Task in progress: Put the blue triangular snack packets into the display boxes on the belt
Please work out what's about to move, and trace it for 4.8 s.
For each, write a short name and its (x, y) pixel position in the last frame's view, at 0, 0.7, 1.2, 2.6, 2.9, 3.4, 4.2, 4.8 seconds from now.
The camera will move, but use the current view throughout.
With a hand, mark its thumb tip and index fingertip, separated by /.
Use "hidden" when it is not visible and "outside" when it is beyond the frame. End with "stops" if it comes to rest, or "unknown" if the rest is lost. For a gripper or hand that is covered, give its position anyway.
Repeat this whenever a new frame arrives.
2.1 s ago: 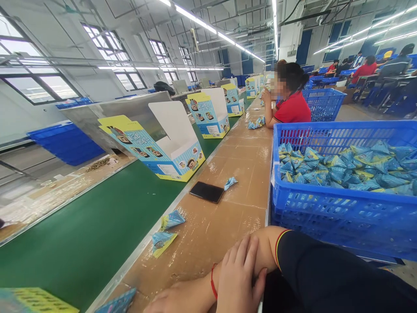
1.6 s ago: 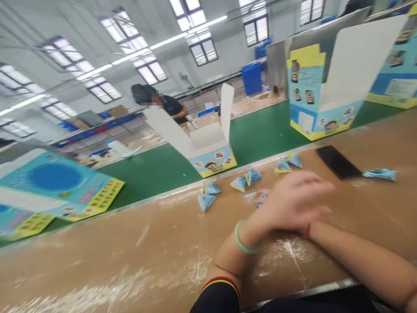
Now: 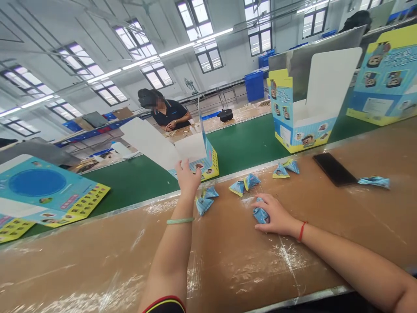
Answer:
blue and yellow display box: (189, 156) (202, 155) stops
blue and yellow display box: (305, 113) (290, 123) hidden (273, 125) (276, 127) (256, 133) stops
pair of blue triangular snack packets: (261, 213) (258, 213) (369, 188) hidden hidden hidden hidden hidden
pair of blue triangular snack packets: (244, 184) (244, 184) (244, 184) (244, 184) (244, 184) (244, 184) (253, 177) (244, 174)
blue triangular snack packet: (281, 172) (281, 172) (281, 172) (281, 172) (281, 172) (277, 170) (279, 182) (280, 171)
left hand: (198, 168)/(188, 159) (285, 140)/(286, 125) unknown
right hand: (258, 228)/(251, 209) (254, 229)/(252, 213) (346, 210)/(381, 190) (286, 180)/(283, 177) (288, 178)/(287, 169) (272, 175)/(276, 167) (275, 187)/(275, 182) (275, 164)/(276, 167)

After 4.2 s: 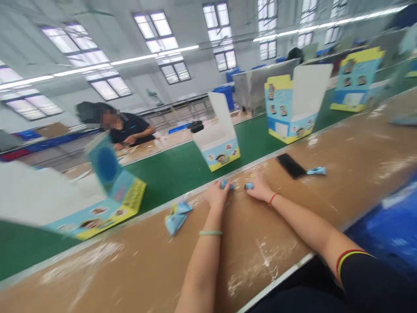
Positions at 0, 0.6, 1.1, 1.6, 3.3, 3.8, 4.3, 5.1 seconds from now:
pair of blue triangular snack packets: (226, 185) (215, 184) (216, 183) (216, 184) (226, 184) stops
blue triangular snack packet: (250, 186) (249, 175) (249, 181) (248, 188) hidden hidden (252, 207) hidden
blue triangular snack packet: hidden hidden hidden (251, 194) (254, 182) stops
left hand: (228, 184)/(224, 187) (220, 180)/(218, 189) (221, 180)/(217, 191) (221, 180)/(217, 191) (222, 182)/(219, 192) stops
right hand: (246, 192)/(246, 187) (243, 169)/(245, 172) unknown

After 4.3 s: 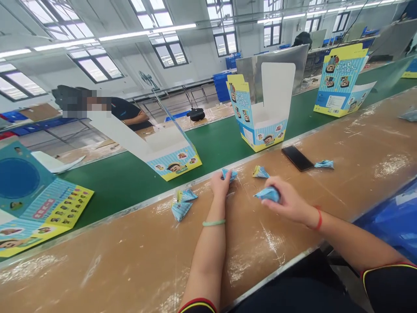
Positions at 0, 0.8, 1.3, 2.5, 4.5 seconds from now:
blue and yellow display box: (262, 116) (262, 116) (262, 116) (234, 127) (209, 141)
left hand: (229, 171)/(226, 180) (231, 170)/(228, 179) (231, 170)/(226, 180) (233, 169)/(229, 179) (244, 181)/(243, 178)

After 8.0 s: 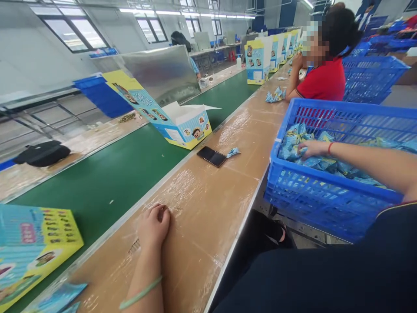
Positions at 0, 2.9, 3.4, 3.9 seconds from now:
handful of blue triangular snack packets: (301, 150) (197, 173) stops
handful of blue triangular snack packets: hidden (290, 140) (289, 119) (288, 70)

